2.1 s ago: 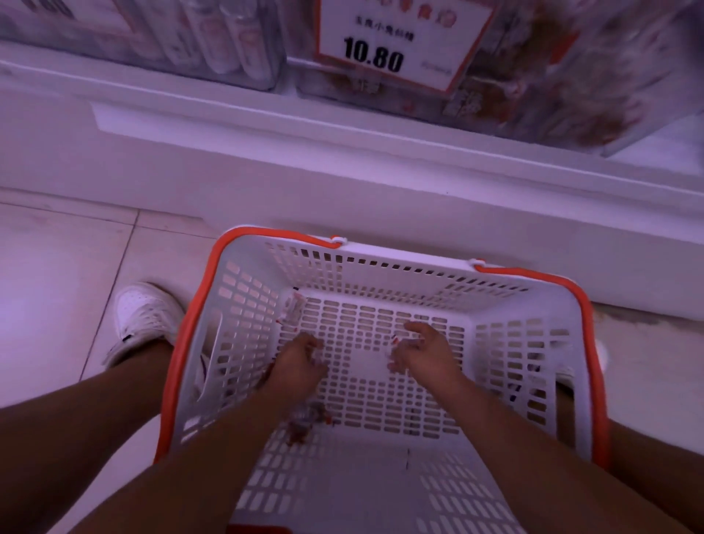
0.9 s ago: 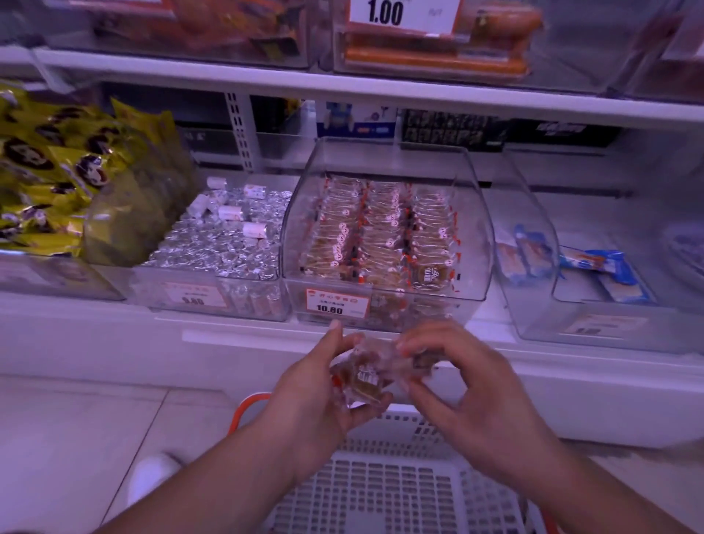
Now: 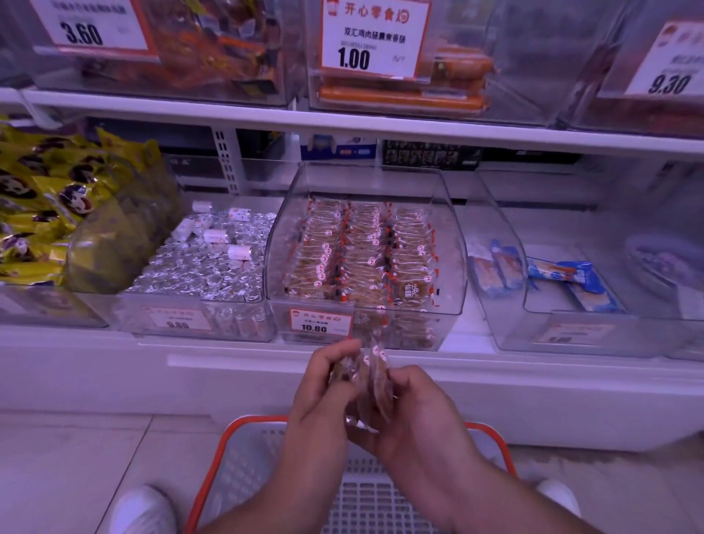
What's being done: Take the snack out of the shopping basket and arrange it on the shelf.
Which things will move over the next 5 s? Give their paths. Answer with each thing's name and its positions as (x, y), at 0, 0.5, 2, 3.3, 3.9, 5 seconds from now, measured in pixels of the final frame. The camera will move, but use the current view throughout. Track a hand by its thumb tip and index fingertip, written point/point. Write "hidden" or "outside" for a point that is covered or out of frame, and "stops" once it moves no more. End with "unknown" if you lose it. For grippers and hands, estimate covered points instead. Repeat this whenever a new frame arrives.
bunch of clear-wrapped brown snacks: (367, 385) (369, 349) (417, 285) hidden hidden hidden
bunch of clear-wrapped brown snacks: outside outside outside outside outside (324, 494)
left hand: (357, 378)/(367, 347) (321, 310)/(358, 316) (417, 308)/(420, 272) outside outside (329, 495)/(333, 481)
right hand: (379, 377)/(355, 373) (375, 355)/(358, 328) (462, 269)/(469, 232) outside outside outside

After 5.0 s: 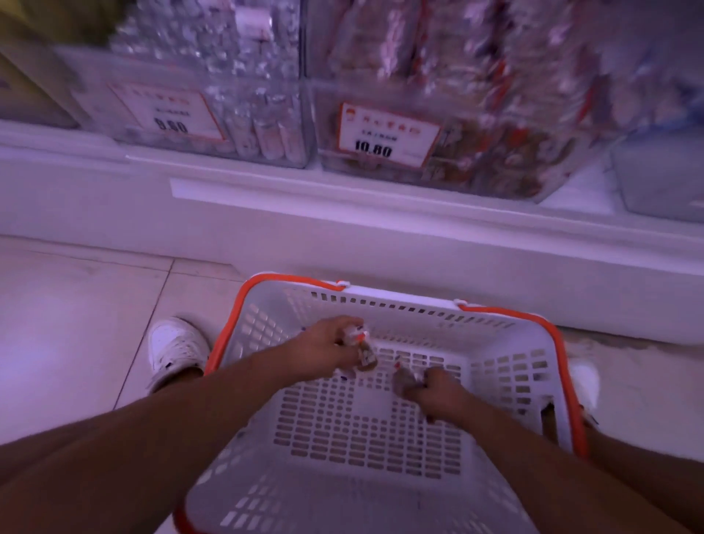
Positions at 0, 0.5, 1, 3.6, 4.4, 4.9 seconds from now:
bunch of clear-wrapped brown snacks: (356, 350) (554, 290) (459, 186) outside (588, 21) (570, 18)
left hand: (362, 351)/(366, 340) (448, 233)/(475, 200) (440, 186)/(428, 170) (501, 101)/(491, 42) (503, 135)/(540, 78) (502, 116)/(536, 63)
right hand: (408, 390)/(417, 406) (495, 255)/(438, 278) (514, 173)/(480, 148) (606, 140)/(578, 136) (572, 105)/(554, 81) (537, 115)/(507, 96)

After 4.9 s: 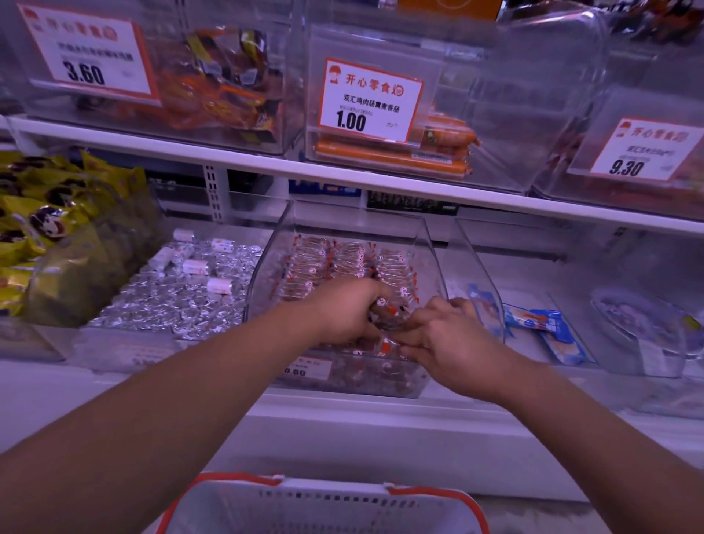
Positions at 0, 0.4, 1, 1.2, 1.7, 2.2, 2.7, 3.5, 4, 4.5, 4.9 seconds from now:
bunch of clear-wrapped brown snacks: (387, 313) (388, 316) (385, 310) (370, 278) (300, 354) (208, 356) (223, 267) (306, 234) stops
left hand: (380, 339)/(395, 308) (382, 343)/(389, 317) (384, 342)/(380, 324) (394, 281)/(389, 269) (295, 313)/(323, 309) (185, 299)/(230, 296) (223, 261)/(235, 245) (254, 307)/(251, 259) (250, 312)/(248, 263) (243, 321)/(248, 275) (245, 319)/(248, 274)
right hand: (395, 345)/(379, 330) (404, 347)/(390, 343) (398, 343)/(394, 336) (406, 335)/(403, 331) (325, 359)/(317, 341) (242, 345)/(240, 311) (269, 271)/(262, 265) (318, 234)/(326, 231) (318, 234)/(326, 217) (325, 235)/(329, 226) (320, 232)/(328, 229)

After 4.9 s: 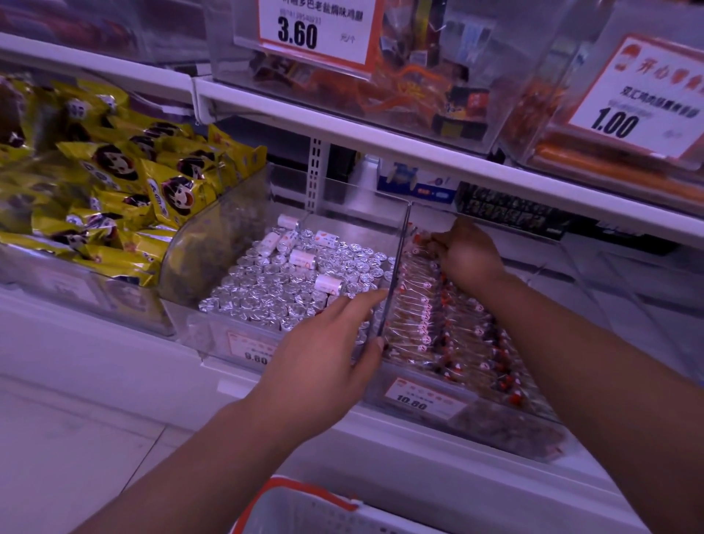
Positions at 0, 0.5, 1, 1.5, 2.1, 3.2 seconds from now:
bunch of clear-wrapped brown snacks: (425, 243) (427, 245) (412, 291) (412, 291) (412, 291) hidden
small clear-wrapped snack packet: hidden hidden hidden outside (370, 491) (419, 242)
left hand: (385, 338)/(392, 286) (384, 338)/(393, 286) (339, 391)/(363, 369) outside/(260, 522) (355, 484)/(353, 467) (392, 330)/(408, 282)
right hand: (434, 241)/(438, 239) (441, 239)/(446, 225) (438, 395)/(420, 387) outside (371, 505)/(371, 469) (426, 252)/(431, 245)

